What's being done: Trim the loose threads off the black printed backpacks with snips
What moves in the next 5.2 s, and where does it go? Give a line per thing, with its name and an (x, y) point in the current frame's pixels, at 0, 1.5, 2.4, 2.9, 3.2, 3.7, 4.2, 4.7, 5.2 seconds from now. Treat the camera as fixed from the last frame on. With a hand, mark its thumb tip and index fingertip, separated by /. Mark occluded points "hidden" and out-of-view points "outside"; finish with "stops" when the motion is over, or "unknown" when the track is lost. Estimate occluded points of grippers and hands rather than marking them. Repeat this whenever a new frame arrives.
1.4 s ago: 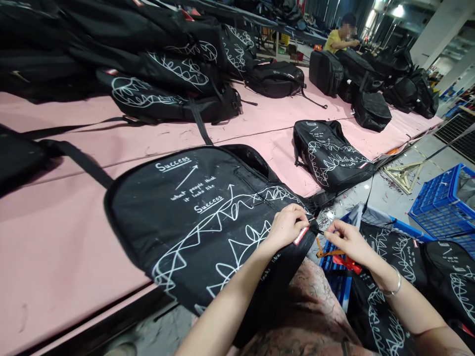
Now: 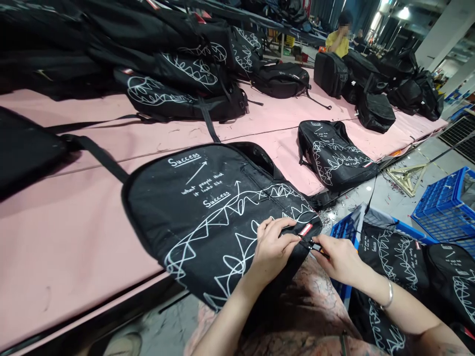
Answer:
black backpack with white print: (220, 223) (223, 221) (223, 224) (222, 224) (220, 224) (218, 230) stops
black and red thread snips: (321, 249) (321, 217) (319, 219) (309, 228) (320, 220) (322, 224) (323, 224) (322, 223) (319, 227)
left hand: (296, 239)/(300, 241) (296, 264)/(296, 250) (295, 264)/(296, 251) (294, 264)/(296, 252) (290, 266)/(297, 252) (270, 283)/(287, 263) (271, 284)/(288, 263) stops
right hand: (314, 253)/(313, 249) (321, 217)/(317, 217) (320, 218)/(316, 218) (310, 229)/(306, 229) (315, 217)/(311, 217) (311, 227)/(315, 228) (313, 227)/(320, 227) (313, 225)/(320, 225) (309, 231)/(313, 230)

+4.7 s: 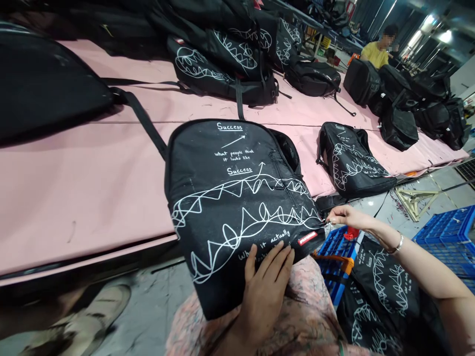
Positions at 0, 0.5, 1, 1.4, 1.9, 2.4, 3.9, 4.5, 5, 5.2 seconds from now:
black backpack with white print: (240, 206) (239, 206) (237, 206) (237, 207) (237, 207) (236, 207) (244, 218) (228, 192) (261, 203) (263, 202)
black and red thread snips: (335, 223) (331, 227) (330, 228) (326, 229) (332, 227) (328, 228) (326, 222) (358, 205) (307, 240) (293, 249)
left hand: (283, 270)/(299, 254) (285, 271)/(298, 254) (285, 271)/(298, 254) (288, 273)/(298, 255) (287, 272)/(298, 255) (288, 272)/(298, 255) (278, 267)/(287, 249) (196, 254)/(200, 237) (155, 291)/(154, 279) (184, 288)/(189, 267)
right hand: (327, 224)/(332, 226) (322, 229)/(324, 229) (322, 228)/(323, 229) (319, 231)/(319, 231) (324, 226)/(324, 228) (321, 229)/(321, 231) (326, 214)/(320, 212) (363, 201)/(358, 196) (301, 230)/(297, 222) (288, 240)/(285, 232)

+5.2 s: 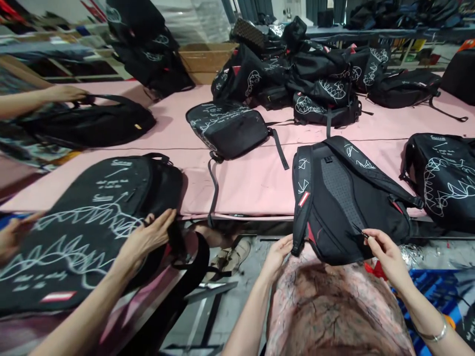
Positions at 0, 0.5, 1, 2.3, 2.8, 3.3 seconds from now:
black and red thread snips: (373, 249) (338, 243) (328, 247) (335, 225) (309, 210) (316, 230)
left hand: (295, 245)/(295, 234) (315, 257)/(303, 233) (306, 245)/(305, 247) (291, 244)/(299, 249) (307, 238)/(301, 226) (299, 237)/(304, 232)
right hand: (369, 239)/(364, 232) (330, 241)/(325, 234) (322, 240)/(316, 238) (326, 229)/(324, 223) (309, 213)/(311, 209) (324, 230)/(320, 226)

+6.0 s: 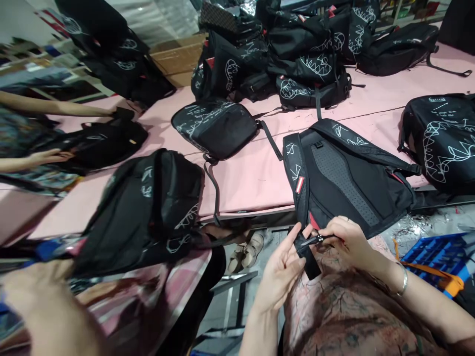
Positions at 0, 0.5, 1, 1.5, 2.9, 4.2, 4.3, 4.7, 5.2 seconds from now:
black backpack with white print: (347, 180) (348, 179) (348, 179) (347, 179) (346, 177) (329, 165) (329, 164) stops
black and red thread snips: (318, 238) (327, 232) (321, 236) (320, 238) (311, 225) (296, 206) (297, 205) (303, 197) (306, 201)
left hand: (306, 260)/(300, 225) (305, 257)/(302, 225) (312, 250)/(319, 252) (312, 250)/(320, 252) (282, 223)/(278, 215) (277, 198)/(281, 203) (277, 199)/(282, 203) (281, 198)/(285, 202) (286, 196)/(288, 201)
right hand: (326, 239)/(320, 239) (330, 232)/(326, 232) (330, 238)/(324, 233) (331, 238)/(323, 236) (299, 216)/(298, 221) (289, 209)/(295, 209) (290, 208)/(296, 209) (305, 200)/(304, 198) (307, 200)/(309, 203)

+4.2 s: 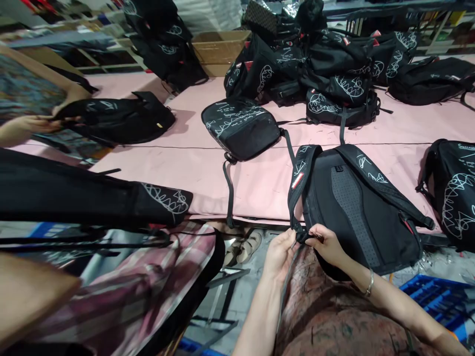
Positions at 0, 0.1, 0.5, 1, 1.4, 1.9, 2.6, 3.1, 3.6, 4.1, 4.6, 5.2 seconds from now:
black backpack with white print: (355, 208) (356, 208) (357, 210) (359, 209) (359, 209) (359, 210) (361, 219) (355, 228) (350, 226) (347, 224) (337, 224) (329, 219)
black and red thread snips: (313, 237) (314, 236) (323, 233) (325, 237) (325, 237) (321, 238) (329, 270) (343, 226) (333, 221) (331, 218) (323, 203) (310, 194)
left hand: (300, 231)/(301, 233) (301, 233)/(302, 234) (304, 232)/(304, 233) (310, 233)/(309, 233) (311, 232)/(309, 233) (309, 232)/(309, 233) (297, 230)/(300, 227) (317, 229)/(313, 216) (314, 229)/(313, 216) (311, 230)/(312, 219) (300, 234)/(299, 214) (292, 231)/(296, 214)
right hand: (306, 239)/(311, 240) (308, 239)/(312, 240) (325, 237)/(323, 233) (327, 237)/(327, 239) (327, 237)/(327, 240) (313, 243)/(314, 240) (316, 273)/(326, 270) (340, 226)/(339, 225) (326, 221)/(329, 223) (325, 220)/(330, 220) (317, 210)/(322, 206) (309, 203)/(311, 197)

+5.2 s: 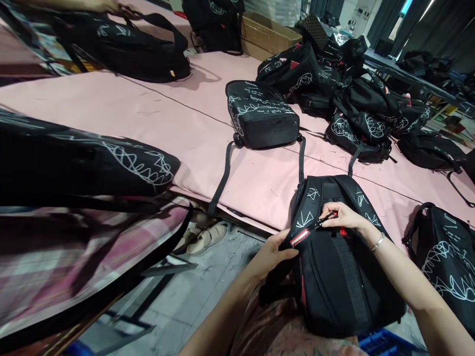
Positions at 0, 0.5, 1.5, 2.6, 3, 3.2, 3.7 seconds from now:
black and red thread snips: (325, 219) (328, 217) (321, 221) (323, 218) (330, 211) stops
left hand: (301, 254)/(305, 234) (304, 251)/(308, 234) (307, 251)/(310, 238) (307, 247)/(309, 230) (300, 224)/(308, 223) (299, 225)/(308, 226) (302, 226)/(308, 229)
right hand: (323, 228)/(324, 222) (326, 225)/(326, 219) (317, 231)/(318, 225) (318, 226)/(319, 220) (330, 214)/(329, 208) (326, 215)/(325, 208) (323, 217)/(321, 211)

